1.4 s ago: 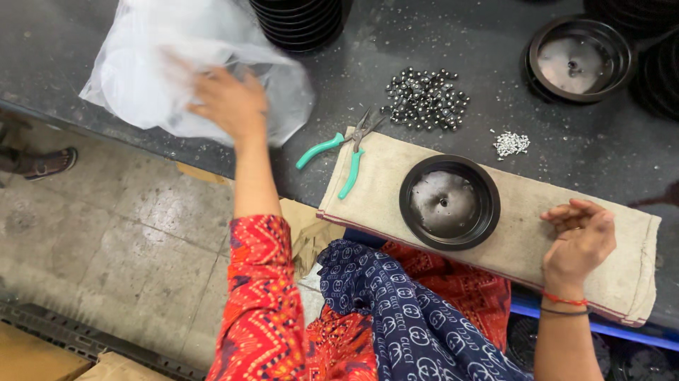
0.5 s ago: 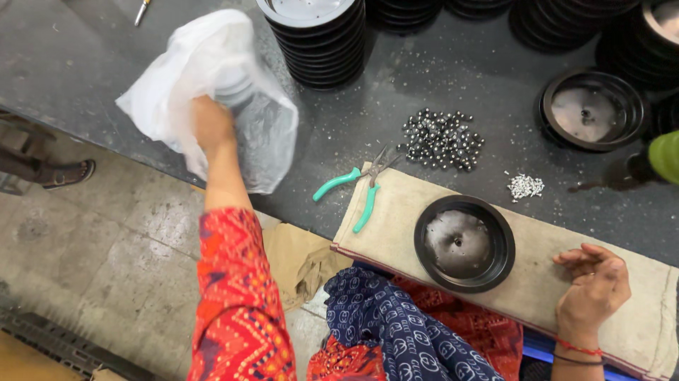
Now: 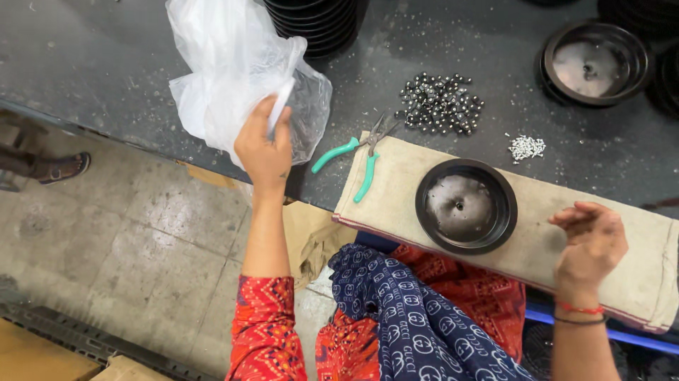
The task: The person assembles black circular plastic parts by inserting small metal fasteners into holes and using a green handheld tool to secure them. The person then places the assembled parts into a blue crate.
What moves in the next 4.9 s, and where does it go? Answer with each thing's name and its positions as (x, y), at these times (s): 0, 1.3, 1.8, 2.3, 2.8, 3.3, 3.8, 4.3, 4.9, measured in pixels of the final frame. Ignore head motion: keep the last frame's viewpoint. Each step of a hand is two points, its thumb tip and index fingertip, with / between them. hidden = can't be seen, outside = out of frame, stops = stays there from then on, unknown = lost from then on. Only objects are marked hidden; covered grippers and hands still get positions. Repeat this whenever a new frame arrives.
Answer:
black round plastic housing: (466, 206) (482, 215) (497, 242) (490, 239) (490, 238) (467, 248) (467, 249) (484, 230) (489, 245)
white plastic disc: (278, 109) (499, 240) (512, 256) (500, 254) (503, 248) hidden hidden hidden hidden
left hand: (291, 115)/(278, 100) (478, 222)/(481, 202) (498, 275)/(504, 224) (494, 284)/(497, 225) (490, 274)/(492, 224) (480, 267)/(492, 228) (477, 259)/(495, 225) (494, 248)/(501, 213) (488, 252)/(508, 222)
right hand: (610, 217)/(577, 216) (513, 248)/(527, 234) (504, 255)/(549, 241) (494, 251)/(543, 246) (499, 246)/(539, 244) (493, 252)/(505, 230) (491, 256)/(507, 231) (549, 221)/(550, 198) (532, 167)/(533, 163)

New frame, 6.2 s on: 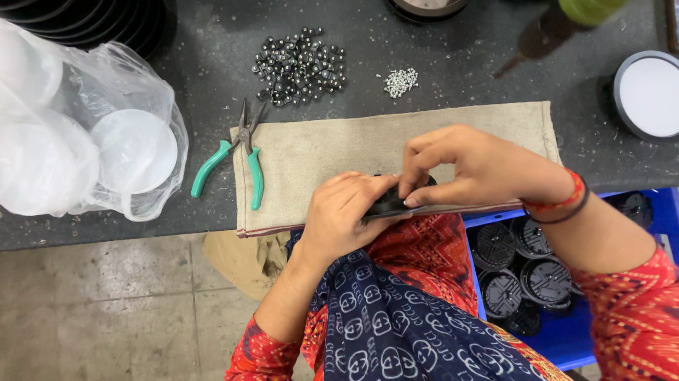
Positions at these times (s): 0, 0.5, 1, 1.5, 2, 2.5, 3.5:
black round plastic housing: (395, 198) (399, 196) (394, 191) (395, 190) (392, 183) (375, 189) (394, 204)
green electric screwdriver: (578, 13) (623, 60) (566, 99) (560, 103) (579, 64) (635, 31) hidden
left hand: (405, 216)/(392, 180) (390, 212)/(390, 173) (392, 208)/(386, 168) (399, 207)/(387, 170) (394, 199)/(378, 162) (321, 200)/(325, 165) (395, 224)/(384, 189)
right hand: (415, 207)/(411, 195) (622, 55)/(617, 38) (481, 139)/(494, 103) (431, 149)/(467, 111) (461, 148)/(472, 94) (389, 218)/(400, 163) (445, 108)/(440, 100)

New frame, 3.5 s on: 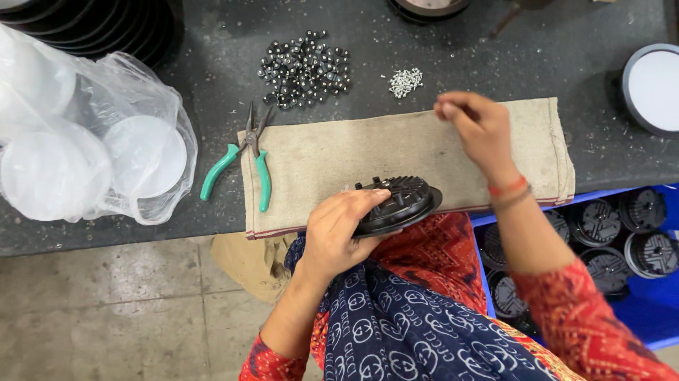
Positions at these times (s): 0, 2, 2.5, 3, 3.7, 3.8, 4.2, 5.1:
black round plastic housing: (393, 206) (392, 205) (389, 202) (390, 201) (396, 197) (397, 195) (402, 203) outside
green electric screwdriver: hidden hidden (584, 93) (572, 115) (574, 103) (560, 85) (654, 36) (654, 36)
black round plastic housing: (430, 4) (430, 4) (430, 4) (430, 4) (430, 4) (430, 4) (430, 4) outside
left hand: (395, 227)/(382, 192) (395, 222)/(383, 186) (384, 218)/(377, 183) (383, 216)/(377, 183) (397, 213)/(383, 177) (396, 212)/(382, 176) (386, 213)/(370, 177) (445, 13)/outside

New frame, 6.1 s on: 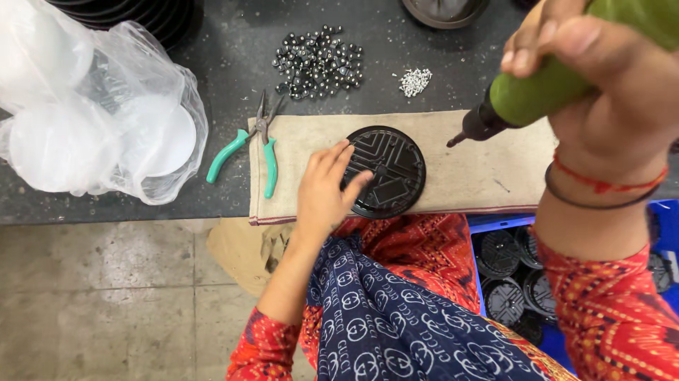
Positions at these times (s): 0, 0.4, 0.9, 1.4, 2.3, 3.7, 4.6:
green electric screwdriver: (573, 66) (570, 68) (556, 73) (516, 74) (489, 72) (477, 76) (526, 55)
black round plastic housing: (380, 171) (375, 171) (375, 171) (375, 169) (373, 170) (369, 169) (391, 158)
left hand: (364, 169)/(348, 145) (334, 85)/(326, 83) (364, 136)/(360, 129) (373, 168)/(375, 156) (372, 168)/(373, 158) (350, 163)/(350, 148) (364, 174)/(358, 148)
right hand: (558, 60)/(564, 38) (512, 90)/(528, 73) (487, 91)/(502, 76) (443, 95)/(459, 81) (411, 99)/(421, 92) (402, 105)/(419, 92) (560, 55)/(521, 39)

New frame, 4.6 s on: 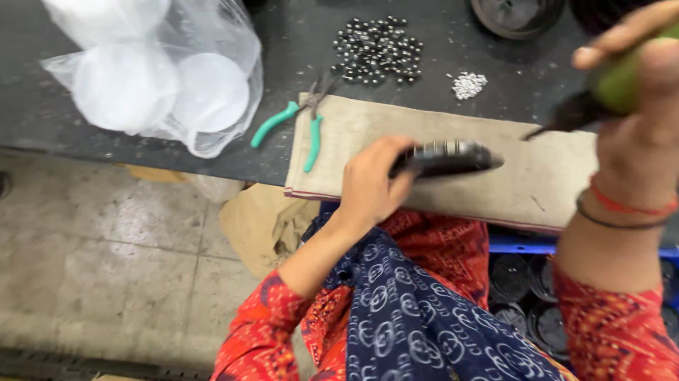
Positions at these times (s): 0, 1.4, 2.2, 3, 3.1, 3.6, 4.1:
green electric screwdriver: (631, 76) hidden outside stops
black round plastic housing: (443, 160) (425, 156) (450, 180) (453, 201) (454, 202) (448, 209) (457, 200)
white plastic disc: (209, 92) (418, 193) (459, 201) hidden hidden hidden hidden
left hand: (411, 171)/(412, 145) (405, 211)/(396, 199) (441, 207)/(447, 181) (457, 236)/(451, 194) (455, 226)/(451, 191) (440, 226)/(452, 191) (447, 219)/(451, 182)
right hand: (672, 81)/(621, 62) (460, 199)/(465, 177) (473, 202)/(489, 187) (452, 212)/(492, 194) (455, 206)/(503, 190) (453, 213)/(468, 188) (504, 161)/(499, 152)

